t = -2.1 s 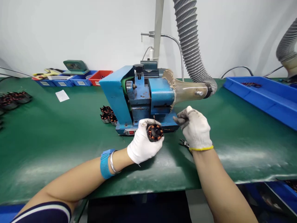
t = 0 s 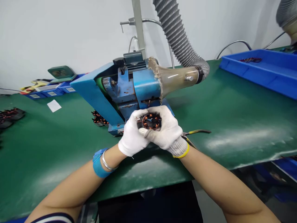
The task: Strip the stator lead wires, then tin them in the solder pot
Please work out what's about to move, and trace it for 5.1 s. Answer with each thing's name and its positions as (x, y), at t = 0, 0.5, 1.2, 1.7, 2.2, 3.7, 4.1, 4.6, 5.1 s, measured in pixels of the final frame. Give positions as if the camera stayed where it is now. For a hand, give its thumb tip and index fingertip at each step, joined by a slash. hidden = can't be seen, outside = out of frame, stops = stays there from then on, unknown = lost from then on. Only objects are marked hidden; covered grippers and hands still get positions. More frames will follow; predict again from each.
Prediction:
black stator with copper windings: (150, 122) (143, 123) (144, 123) (143, 122) (143, 122) (146, 116) (146, 112) (148, 112) (148, 110)
left hand: (156, 131)/(146, 112) (154, 126)/(143, 113) (152, 127)/(143, 114) (154, 128)/(144, 109) (153, 127)/(145, 114) (158, 121)/(147, 108) (160, 117)/(146, 106) stops
right hand: (140, 129)/(148, 110) (156, 125)/(146, 109) (155, 118)/(154, 103) (155, 130)/(143, 114) (155, 124)/(152, 115) (153, 112)/(148, 109) (152, 108)/(146, 106) (155, 107)/(146, 105) (155, 107)/(146, 105)

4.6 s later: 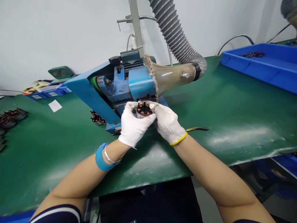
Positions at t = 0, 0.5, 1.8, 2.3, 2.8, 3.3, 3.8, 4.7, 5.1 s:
black stator with copper windings: hidden hidden (98, 120) (79, 135) (139, 123) (137, 117) (137, 116) (145, 107) (146, 107)
left hand: (156, 113)/(140, 106) (155, 114)/(142, 105) (105, 124)/(99, 117) (97, 130)/(79, 118) (151, 127)/(137, 112) (150, 121)/(135, 107) (152, 120)/(136, 108) (152, 112)/(142, 105) (154, 112)/(143, 104)
right hand: (150, 105)/(142, 103) (151, 106)/(142, 103) (130, 144)/(127, 143) (127, 150)/(122, 139) (147, 112)/(142, 115) (149, 105)/(150, 109) (147, 113)/(150, 108) (142, 110)/(145, 103) (144, 111)/(147, 103)

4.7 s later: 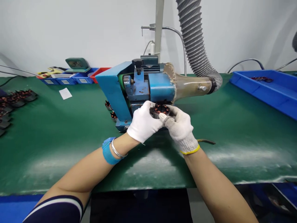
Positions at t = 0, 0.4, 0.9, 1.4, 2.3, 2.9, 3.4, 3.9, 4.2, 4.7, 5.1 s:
black stator with copper windings: (160, 111) (161, 110) (159, 117) (155, 118) (151, 116) (159, 124) (159, 114) (161, 112) (161, 112) (164, 112) (155, 123)
left hand: (165, 116)/(157, 108) (168, 117)/(158, 107) (167, 123)/(156, 109) (161, 128)/(159, 108) (165, 125)/(157, 105) (169, 130)/(156, 114) (160, 118)/(153, 108) (163, 119)/(156, 106) (165, 118)/(158, 107) (165, 118)/(159, 108) (166, 128)/(154, 113)
right hand: (160, 113)/(160, 107) (160, 114)/(162, 107) (157, 122)/(161, 110) (152, 137)/(160, 108) (183, 109)/(183, 99) (181, 106)/(178, 107) (151, 118)/(156, 107) (155, 114)/(157, 105) (155, 113)/(158, 105) (157, 113)/(160, 106) (154, 138)/(162, 109)

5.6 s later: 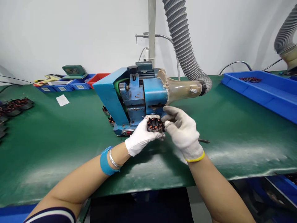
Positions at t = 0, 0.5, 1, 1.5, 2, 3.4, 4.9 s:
black stator with copper windings: (155, 125) (152, 123) (151, 127) (170, 135) (161, 137) (155, 114) (147, 131)
left hand: (166, 135)/(158, 118) (163, 133)/(155, 113) (153, 135)/(154, 118) (160, 140)/(158, 117) (170, 147)/(162, 127) (162, 121)/(158, 111) (143, 136)/(150, 124)
right hand: (167, 122)/(163, 109) (159, 133)/(156, 113) (162, 131)/(160, 120) (171, 113)/(172, 117) (164, 115)/(164, 120) (161, 111)/(155, 109) (143, 144)/(154, 116)

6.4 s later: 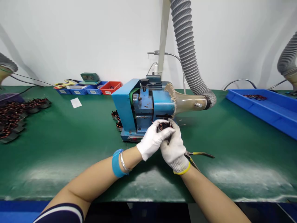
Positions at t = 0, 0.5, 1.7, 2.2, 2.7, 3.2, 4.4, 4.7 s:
black stator with copper windings: (164, 129) (114, 165) (45, 117) stops
black stator with copper windings: (115, 115) (115, 115) (105, 127) (126, 148) (162, 128) (161, 124) stops
left hand: (174, 130)/(169, 124) (123, 175)/(121, 153) (114, 131)/(109, 119) (136, 151)/(126, 139) (162, 137)/(155, 127) (167, 131)/(158, 125) (166, 128)/(157, 121) (167, 128)/(158, 122)
right hand: (161, 138)/(168, 120) (141, 168)/(142, 138) (144, 158)/(142, 144) (135, 165)/(139, 141) (158, 132)/(162, 122) (160, 122)/(165, 120) stops

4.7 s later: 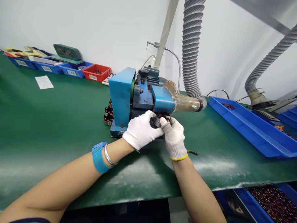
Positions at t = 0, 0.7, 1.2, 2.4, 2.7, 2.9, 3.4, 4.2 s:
black stator with copper windings: (160, 121) (158, 130) (154, 132) (157, 130) (158, 125) (159, 125) (155, 134) (151, 131)
left hand: (164, 126)/(155, 119) (160, 138)/(158, 120) (157, 140)/(157, 124) (158, 136)/(155, 121) (158, 130)/(157, 116) (158, 130)/(158, 116) (160, 138)/(155, 124) (154, 137)/(152, 122)
right hand: (160, 118)/(161, 118) (151, 137)/(159, 121) (160, 141)/(157, 135) (150, 136)/(156, 118) (155, 126)/(157, 116) (157, 125)/(158, 116) (155, 144)/(163, 122) (163, 138)/(157, 128)

